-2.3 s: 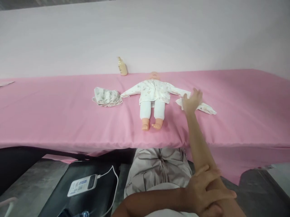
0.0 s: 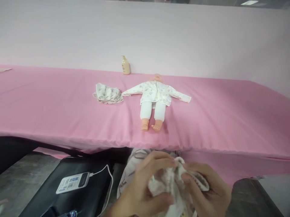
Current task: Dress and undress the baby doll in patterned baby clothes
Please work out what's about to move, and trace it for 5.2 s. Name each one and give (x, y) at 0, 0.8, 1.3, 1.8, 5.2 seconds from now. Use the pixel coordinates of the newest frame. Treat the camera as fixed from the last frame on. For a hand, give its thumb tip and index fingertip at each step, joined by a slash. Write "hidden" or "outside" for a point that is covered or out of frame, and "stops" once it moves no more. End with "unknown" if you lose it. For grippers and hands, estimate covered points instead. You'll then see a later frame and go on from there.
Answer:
patterned baby pants: (174, 190) (178, 141) (158, 129) (160, 127) (163, 121)
left hand: (165, 195)/(167, 159) (146, 111)/(151, 102) (155, 93)/(156, 94) (163, 102)/(158, 101) (152, 99)/(157, 100)
right hand: (184, 174)/(187, 172) (205, 106)/(214, 106) (154, 95)/(153, 92) (161, 92)/(167, 94) (157, 94)/(155, 96)

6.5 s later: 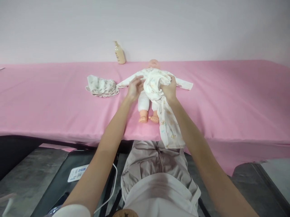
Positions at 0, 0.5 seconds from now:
left hand: (140, 79)/(143, 77) (141, 93)/(145, 85)
right hand: (161, 85)/(165, 75) (173, 81)/(175, 73)

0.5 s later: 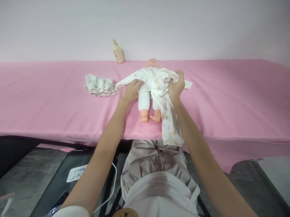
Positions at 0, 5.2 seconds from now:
patterned baby pants: (166, 102) (151, 105)
baby doll in a white top: (150, 83) (142, 80)
right hand: (172, 80)/(174, 72) (133, 106)/(125, 99)

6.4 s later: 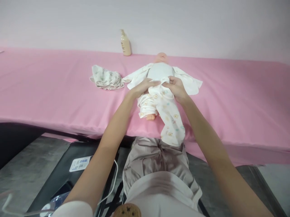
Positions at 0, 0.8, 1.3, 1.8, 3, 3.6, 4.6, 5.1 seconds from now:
patterned baby pants: (161, 105) (161, 105) (162, 106) (160, 104) (156, 99) (156, 99) stops
left hand: (160, 80)/(157, 86) (160, 87)/(157, 83) (164, 91)/(157, 94) unknown
right hand: (159, 84)/(163, 83) (160, 85)/(161, 82) (163, 82)/(164, 84) (157, 87)/(158, 84) (160, 88)/(159, 86) (160, 90)/(159, 85) (162, 85)/(159, 83) (165, 80)/(160, 84)

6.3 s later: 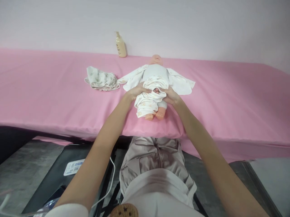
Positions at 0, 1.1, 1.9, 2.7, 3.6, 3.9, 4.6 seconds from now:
patterned baby pants: (150, 98) (150, 97) (152, 98) (150, 95) (158, 100) stops
baby doll in a white top: (155, 74) (156, 75) (157, 74) (157, 71) (164, 73) (163, 69) (158, 75)
left hand: (153, 93)/(157, 86) (154, 88)/(151, 89) (158, 98)/(150, 95) (150, 76)/(148, 80) (162, 86)/(168, 80) (160, 85)/(164, 82) (166, 82)/(166, 87)
right hand: (157, 89)/(158, 87) (166, 89)/(165, 83) (163, 81)/(170, 72) (162, 88)/(159, 82) unknown

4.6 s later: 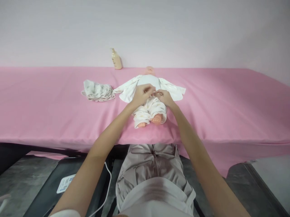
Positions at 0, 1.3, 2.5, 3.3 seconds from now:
left hand: (155, 92)/(156, 95) (146, 97)/(147, 91) (140, 96)/(139, 99) (140, 90)/(139, 91)
right hand: (153, 94)/(154, 96) (147, 96)/(149, 100) (151, 95)/(158, 99) (154, 91)/(158, 92)

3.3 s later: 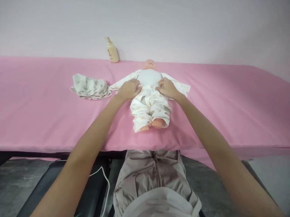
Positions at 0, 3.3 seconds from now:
patterned baby pants: (150, 108) (150, 101)
baby doll in a white top: (150, 81) (152, 59)
left hand: (141, 87)/(139, 88) (140, 73)/(137, 77)
right hand: (156, 88)/(161, 90) (160, 73)/(161, 69)

